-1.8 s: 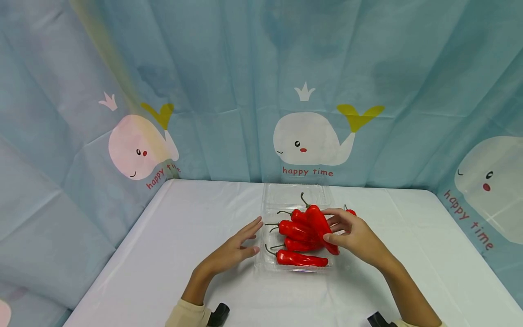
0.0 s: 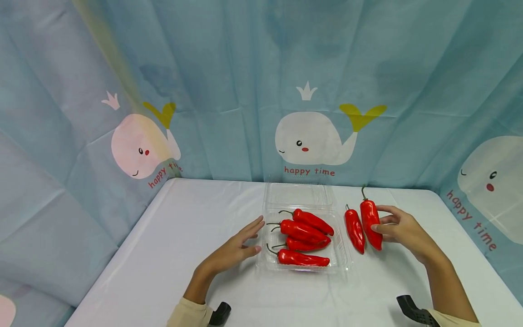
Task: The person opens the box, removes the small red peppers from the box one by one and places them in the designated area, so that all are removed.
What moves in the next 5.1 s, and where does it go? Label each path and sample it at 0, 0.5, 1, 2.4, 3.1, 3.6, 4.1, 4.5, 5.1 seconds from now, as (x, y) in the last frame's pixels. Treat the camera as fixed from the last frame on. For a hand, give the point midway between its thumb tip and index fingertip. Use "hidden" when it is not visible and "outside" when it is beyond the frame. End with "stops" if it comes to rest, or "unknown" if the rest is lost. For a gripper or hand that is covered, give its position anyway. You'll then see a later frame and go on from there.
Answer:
right hand: (372, 219) (374, 223) (374, 227) (373, 215) (353, 210) (339, 213) (325, 220) (319, 224) (314, 229)

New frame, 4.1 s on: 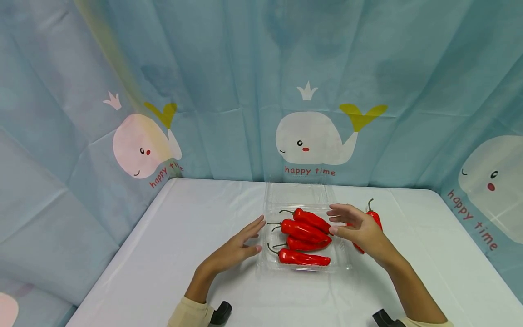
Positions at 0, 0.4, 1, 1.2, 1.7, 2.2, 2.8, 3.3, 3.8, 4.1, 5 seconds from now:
red pepper: (305, 231) (305, 231) (305, 231) (305, 231) (305, 231) (302, 232) (301, 232) (301, 234) (302, 234) (305, 232) (334, 222)
right hand: (326, 219) (319, 224) (314, 228) (313, 229) (309, 232) (304, 233) (298, 233) (297, 236) (299, 237) (302, 234) (331, 219)

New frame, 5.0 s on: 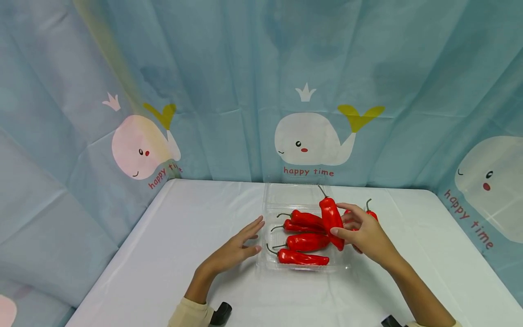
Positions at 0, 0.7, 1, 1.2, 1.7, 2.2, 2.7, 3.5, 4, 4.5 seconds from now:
red pepper: (333, 222) (359, 222) (369, 222) (376, 223) (388, 227) (393, 233) stops
right hand: (330, 219) (358, 217) (369, 218) (377, 219) (390, 223) (396, 228) (397, 231) (399, 230) (397, 222) (383, 215)

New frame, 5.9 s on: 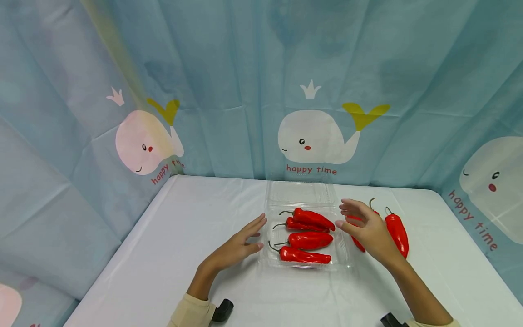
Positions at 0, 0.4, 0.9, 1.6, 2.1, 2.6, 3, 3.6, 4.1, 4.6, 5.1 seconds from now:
red pepper: (313, 218) (313, 218) (313, 218) (313, 218) (308, 219) (308, 220) (308, 220) (310, 218) (315, 213) (328, 213) (343, 214)
right hand: (336, 212) (324, 218) (314, 220) (308, 219) (306, 221) (305, 223) (305, 223) (307, 220) (314, 214) (327, 210) (342, 209)

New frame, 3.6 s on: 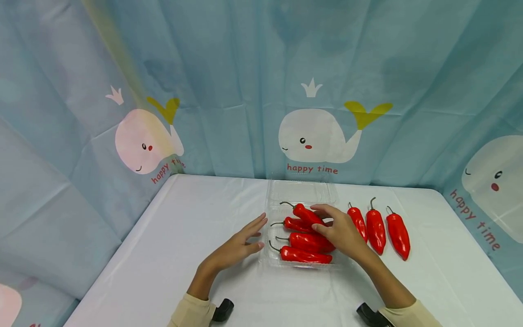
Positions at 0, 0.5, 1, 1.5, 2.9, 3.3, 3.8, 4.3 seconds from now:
red pepper: (311, 218) (317, 212) (330, 213) (345, 214) (388, 219) (401, 220) (414, 225) (422, 231)
right hand: (308, 219) (315, 214) (328, 210) (343, 209) (390, 216) (402, 218) (420, 221) (428, 227)

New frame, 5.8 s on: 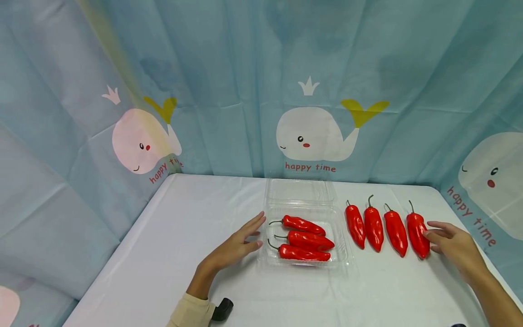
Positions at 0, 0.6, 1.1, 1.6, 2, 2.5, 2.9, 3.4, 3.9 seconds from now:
right hand: (428, 228) (425, 220) (408, 216) (389, 210) (371, 207) (351, 208) (336, 213) (319, 226) (307, 236)

